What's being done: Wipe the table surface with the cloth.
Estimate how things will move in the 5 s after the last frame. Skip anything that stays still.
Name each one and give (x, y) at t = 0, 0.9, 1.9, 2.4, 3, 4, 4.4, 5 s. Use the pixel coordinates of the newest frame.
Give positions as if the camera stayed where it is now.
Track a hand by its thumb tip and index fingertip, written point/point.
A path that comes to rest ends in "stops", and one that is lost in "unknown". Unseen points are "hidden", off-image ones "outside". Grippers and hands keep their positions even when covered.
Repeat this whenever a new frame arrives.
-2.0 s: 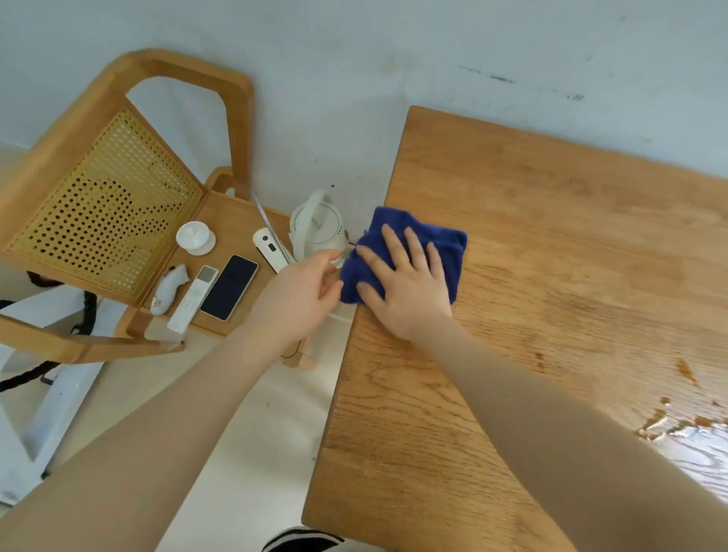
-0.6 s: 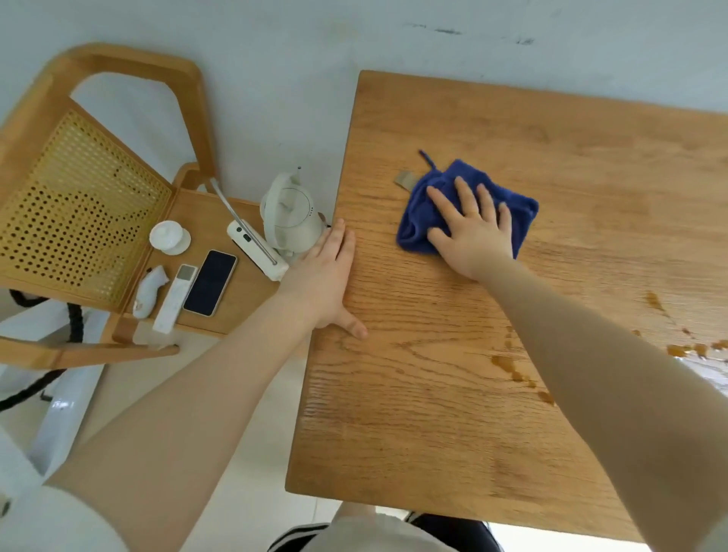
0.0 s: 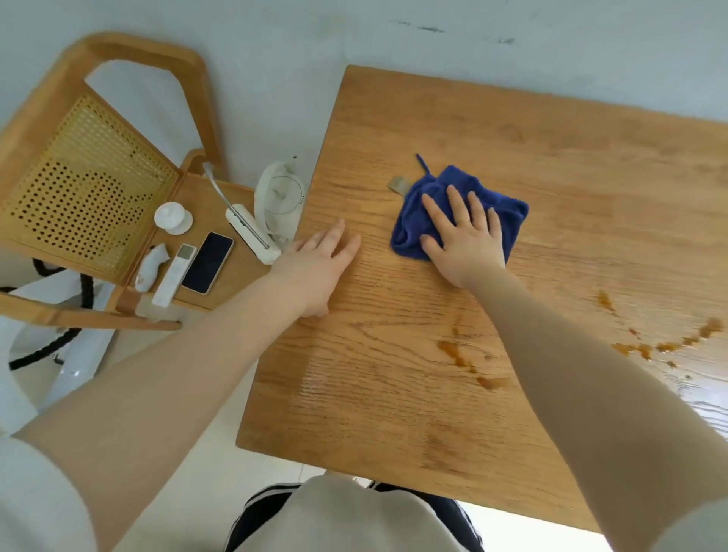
blue cloth: (458, 216) (470, 276) (493, 294) (533, 248) (572, 251) (613, 262) (615, 296) (639, 271)
left hand: (324, 312)/(358, 223) (403, 355)/(404, 245) (402, 358)/(408, 252) (441, 349)/(433, 247) (537, 396)/(505, 279) (550, 397)/(522, 279) (549, 392)/(521, 281) (553, 393)/(535, 282)
right hand: (423, 234)/(428, 194) (434, 308)/(431, 255) (453, 314)/(462, 266) (492, 262)/(504, 220) (530, 271)/(536, 226) (574, 282)/(571, 237) (570, 318)/(573, 266) (579, 282)/(607, 238)

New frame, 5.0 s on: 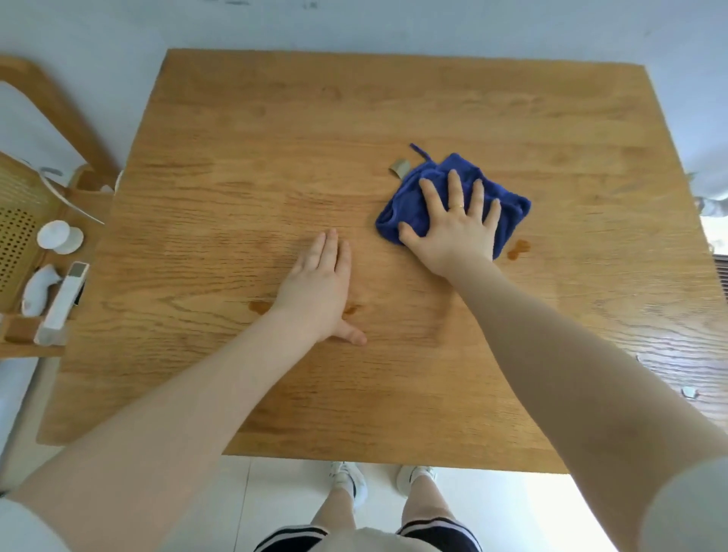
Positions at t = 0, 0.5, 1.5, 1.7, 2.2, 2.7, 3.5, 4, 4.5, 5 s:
blue cloth: (453, 207) (462, 243) (512, 267) (529, 210) (541, 230) (527, 255) (592, 203) (639, 200) (663, 211) (674, 226)
left hand: (372, 337)/(345, 230) (429, 310)/(387, 221) (454, 329)/(416, 229) (453, 333)/(416, 230) (455, 333)/(416, 231) (458, 331)/(417, 229) (550, 328)/(514, 237) (575, 340)/(543, 239) (613, 339)/(557, 234) (600, 338)/(557, 234)
right hand: (399, 227)/(424, 181) (421, 271)/(424, 219) (465, 280)/(454, 239) (480, 210)/(482, 175) (486, 231)/(490, 195) (477, 269)/(471, 227) (541, 209)/(543, 171) (590, 206)/(585, 171) (625, 216)/(617, 180) (658, 237)/(622, 199)

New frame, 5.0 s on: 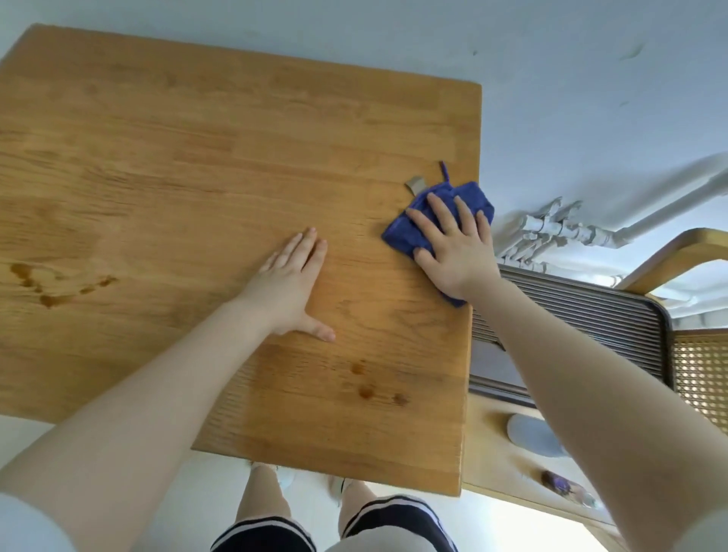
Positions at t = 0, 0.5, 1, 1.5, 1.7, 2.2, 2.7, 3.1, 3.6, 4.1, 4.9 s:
blue cloth: (444, 236) (425, 317) (387, 360) (346, 374) (370, 318) (341, 287) (329, 287) (297, 354) (224, 357) (196, 315) (192, 252)
left hand: (341, 335)/(323, 231) (341, 333)/(319, 234) (274, 417)/(286, 304) (255, 416)/(239, 292) (252, 420)/(237, 295) (255, 413)/(234, 292) (252, 409)/(236, 292) (241, 407)/(237, 291) (142, 362)/(149, 268) (99, 339)/(91, 233) (101, 337)/(81, 235)
right hand: (416, 244)/(411, 206) (401, 355)/(384, 308) (343, 393)/(329, 346) (306, 393)/(303, 343) (327, 311)/(343, 268) (300, 293)/(299, 254) (285, 300)/(284, 255) (252, 395)/(244, 340) (171, 387)/(194, 340) (138, 330)/(171, 283) (146, 254)/(162, 214)

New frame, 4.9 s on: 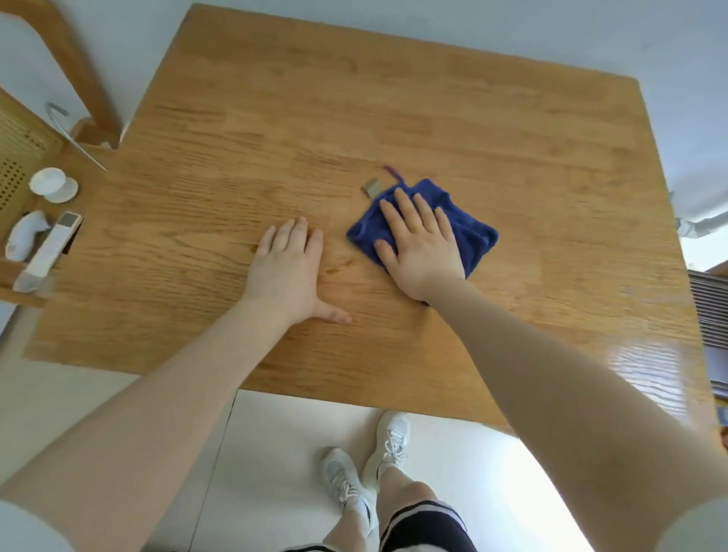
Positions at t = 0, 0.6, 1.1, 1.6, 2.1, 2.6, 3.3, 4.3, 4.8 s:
blue cloth: (422, 236) (381, 212) (347, 224) (319, 230) (270, 252) (237, 250) (204, 191) (106, 299) (163, 320)
left hand: (356, 319)/(319, 218) (315, 318)/(258, 209) (277, 323)/(212, 225) (278, 318)/(212, 217) (176, 312)/(158, 207) (136, 306)/(165, 199) (83, 250)/(78, 175) (3, 281)/(37, 238) (80, 349)/(110, 240)
right hand: (378, 238)/(385, 199) (335, 225)/(337, 184) (303, 256)/(287, 215) (271, 254)/(263, 215) (222, 285)/(223, 242) (183, 274)/(197, 229) (147, 200)/(165, 160) (46, 326)/(74, 287) (112, 325)/(146, 285)

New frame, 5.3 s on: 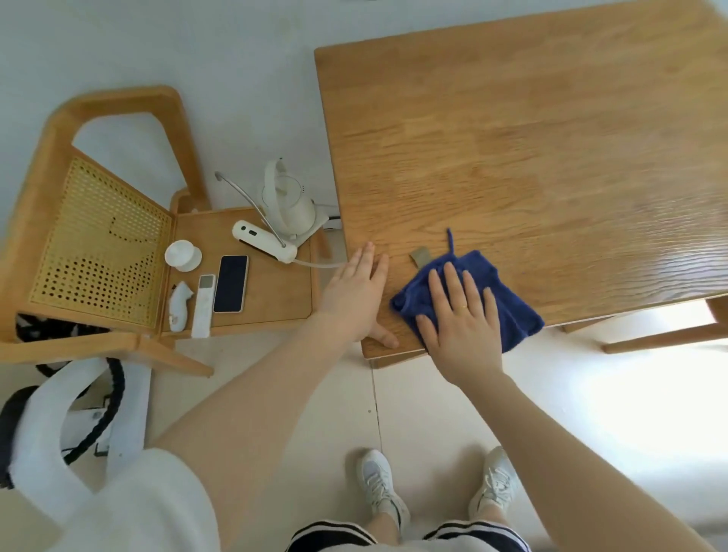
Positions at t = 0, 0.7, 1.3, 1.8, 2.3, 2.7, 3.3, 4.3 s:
blue cloth: (466, 305) (539, 282) (604, 257) (624, 272) (673, 268) outside outside outside
left hand: (400, 341)/(384, 243) (485, 306)/(447, 227) (540, 318)/(499, 223) (554, 312)/(499, 224) (641, 273)/(650, 185) (636, 274)/(642, 191) (716, 234)/(690, 180) outside
right hand: (421, 313)/(436, 281) (498, 279)/(501, 250) (565, 252)/(565, 221) (585, 282)/(580, 251) (628, 255)/(635, 236) (710, 211)/outside outside outside

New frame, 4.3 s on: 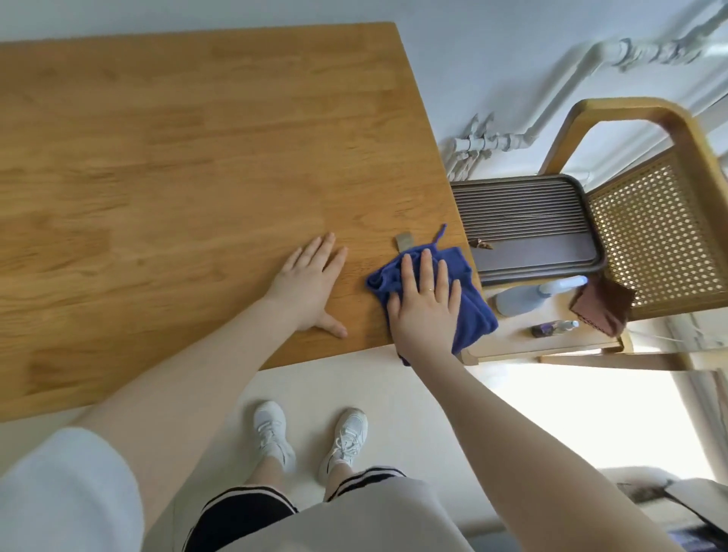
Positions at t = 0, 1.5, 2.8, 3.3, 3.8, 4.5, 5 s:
blue cloth: (431, 302) outside outside outside outside outside outside
left hand: (352, 330)/(344, 239) outside outside outside outside outside outside
right hand: (391, 297)/(400, 277) outside outside outside outside outside outside

